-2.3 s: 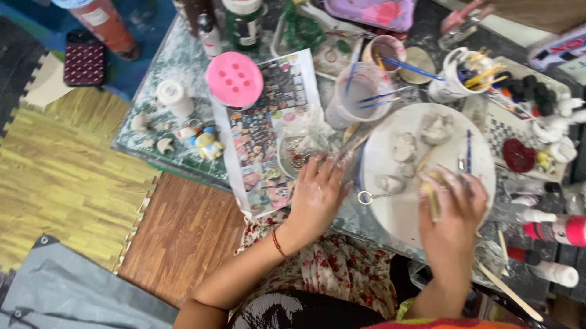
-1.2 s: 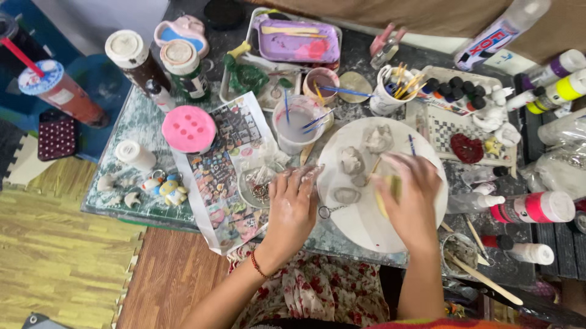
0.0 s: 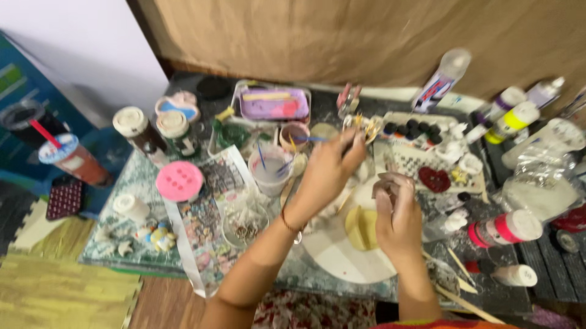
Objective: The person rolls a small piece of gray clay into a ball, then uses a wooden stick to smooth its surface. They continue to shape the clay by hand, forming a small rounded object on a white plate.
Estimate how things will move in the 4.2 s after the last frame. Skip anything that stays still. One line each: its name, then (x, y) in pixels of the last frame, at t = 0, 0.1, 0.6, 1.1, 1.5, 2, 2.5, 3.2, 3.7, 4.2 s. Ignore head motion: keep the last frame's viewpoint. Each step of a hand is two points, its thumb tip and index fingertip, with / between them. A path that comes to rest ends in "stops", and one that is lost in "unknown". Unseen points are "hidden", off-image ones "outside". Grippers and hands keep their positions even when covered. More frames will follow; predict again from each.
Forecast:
lump of gray clay: hidden hidden hidden hidden (370, 148) (377, 153) (392, 155) (400, 158) (421, 153) (424, 156)
left hand: (364, 142)/(361, 148) (364, 133)/(359, 142) (368, 153)/(348, 152) (368, 151)/(348, 150) (363, 123)/(355, 131) (392, 159)/(380, 146) (395, 160)/(390, 143) (402, 172)/(396, 136) (397, 164)/(402, 132) (404, 165)/(401, 138)
right hand: (380, 189)/(384, 176) (365, 198)/(367, 189) (335, 219)/(339, 204) (331, 210)/(341, 201) (409, 159)/(419, 146) (378, 187)/(411, 153) (410, 164)/(417, 148) (418, 152)/(408, 152) (440, 151)/(429, 145) (443, 161)/(437, 147)

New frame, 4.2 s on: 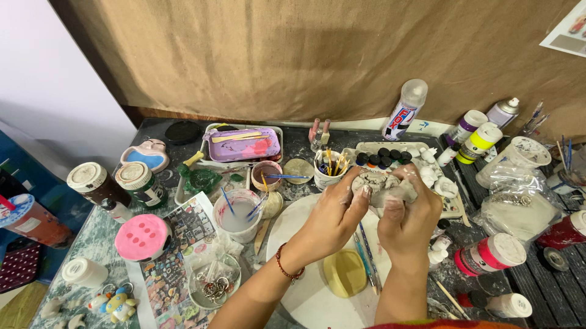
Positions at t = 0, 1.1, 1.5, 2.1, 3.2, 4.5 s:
small gray clay ball: hidden (394, 174) (422, 193) (387, 184) (349, 181) (350, 183)
lump of gray clay: (377, 188) (335, 210) (323, 216) stops
left hand: (364, 197)/(359, 170) (327, 206)/(310, 189) (299, 230)/(303, 214) (329, 166)/(354, 167) (348, 185)/(353, 160) (346, 178)/(364, 181)
right hand: (393, 192)/(391, 177) (412, 161)/(377, 162) (464, 167)/(418, 197) (389, 182)/(380, 180) (353, 203)/(354, 164) (351, 198)/(354, 167)

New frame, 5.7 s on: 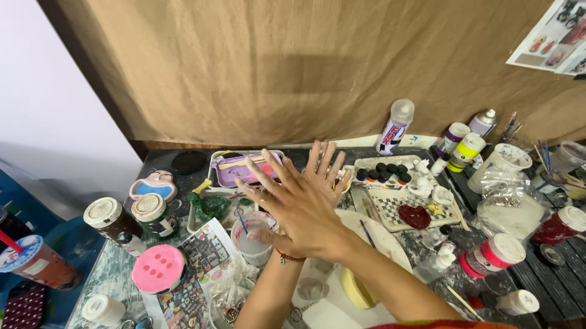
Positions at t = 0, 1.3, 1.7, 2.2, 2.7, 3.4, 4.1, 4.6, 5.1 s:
small gray clay ball: hidden hidden hidden hidden (310, 198) (315, 186) hidden hidden hidden
left hand: (280, 160)/(318, 134) (254, 169)/(276, 140) (255, 160)/(281, 125) (233, 158)/(282, 123) (260, 159)/(279, 123) (258, 160)/(287, 120) (305, 175)/(302, 142) (261, 157)/(298, 125) (251, 172)/(275, 130)
right hand: (252, 235)/(238, 178) (245, 182)/(222, 146) (232, 244)/(214, 179) (279, 171)/(277, 124) (324, 166)/(310, 137) (322, 165)/(306, 121) (281, 202)/(268, 143) (250, 239)/(227, 192) (261, 246)/(234, 186)

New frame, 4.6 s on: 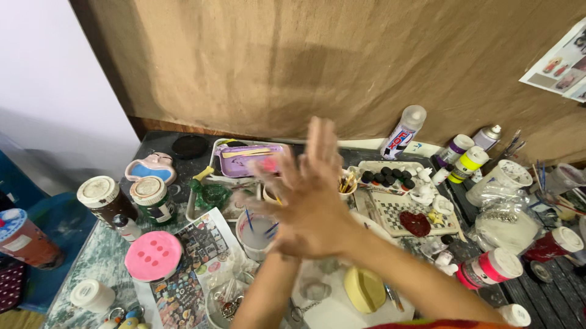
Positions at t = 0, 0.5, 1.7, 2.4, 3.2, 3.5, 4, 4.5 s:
left hand: (280, 150)/(318, 121) (269, 165)/(295, 123) (276, 160)/(323, 129) (261, 174)/(293, 135) (251, 171)/(285, 132) (276, 165)/(295, 129) (284, 170)/(298, 132) (268, 156)/(295, 119)
right hand: (262, 233)/(243, 182) (276, 242)/(253, 178) (287, 185)/(270, 117) (262, 252)/(242, 177) (289, 193)/(276, 116) (251, 235)/(230, 172) (258, 214)/(251, 172) (248, 213)/(247, 165)

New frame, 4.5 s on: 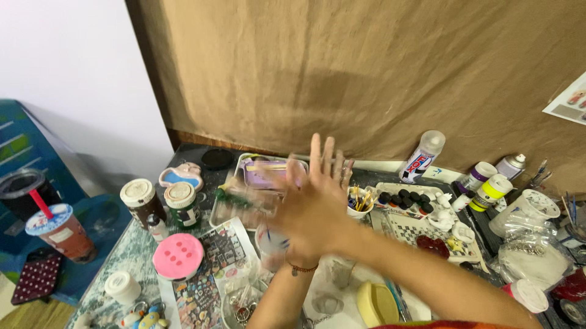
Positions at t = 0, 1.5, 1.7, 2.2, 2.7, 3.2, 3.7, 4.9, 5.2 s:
small gray clay ball: hidden hidden hidden (322, 200) (375, 218) (394, 244) (402, 246) (367, 215) (377, 217)
yellow wooden sculpting stick: hidden hidden hidden hidden hidden hidden hidden (345, 265) (368, 255)
left hand: (285, 167)/(311, 133) (262, 202)/(270, 135) (285, 175)/(316, 146) (309, 161)/(333, 138) (362, 209)/(385, 203) (380, 237)/(406, 227) (385, 246)/(413, 213) (367, 232)/(375, 208) (379, 230)/(381, 209)
right hand: (262, 220)/(264, 174) (291, 193)/(284, 145) (311, 207)/(293, 135) (328, 207)/(330, 171) (374, 232)/(388, 209) (384, 257)/(399, 226) (386, 256)/(404, 227) (376, 268)/(373, 262) (357, 274)/(354, 264)

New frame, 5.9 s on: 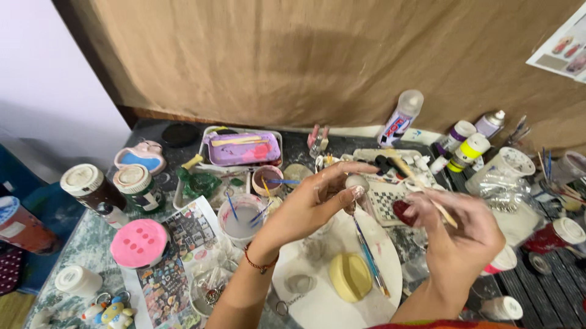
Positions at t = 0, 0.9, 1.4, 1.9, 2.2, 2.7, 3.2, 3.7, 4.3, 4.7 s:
small gray clay ball: (356, 185) (369, 209) (367, 209) (369, 209) (370, 208) (369, 208) (367, 205) (364, 206) (367, 200) (370, 204)
yellow wooden sculpting stick: (422, 187) (433, 209) (432, 203) (429, 203) (425, 199) (418, 202) (420, 202) (439, 201) (438, 205) (437, 197)
left hand: (361, 198)/(375, 175) (374, 230)/(394, 197) (372, 229)/(392, 199) (373, 229)/(391, 200) (373, 227)/(389, 198) (372, 226)/(386, 198) (370, 226)/(386, 197) (370, 228)/(385, 204) (373, 219)/(378, 188) (372, 222)/(383, 197)
right hand: (423, 200)/(433, 198) (476, 204)/(452, 204) (458, 193)/(444, 197) (452, 196)/(439, 199) (450, 194)/(436, 192) (438, 196)/(429, 194) (440, 195)/(431, 194) (468, 194)/(447, 200) (465, 205)/(450, 203) (468, 194)/(448, 199)

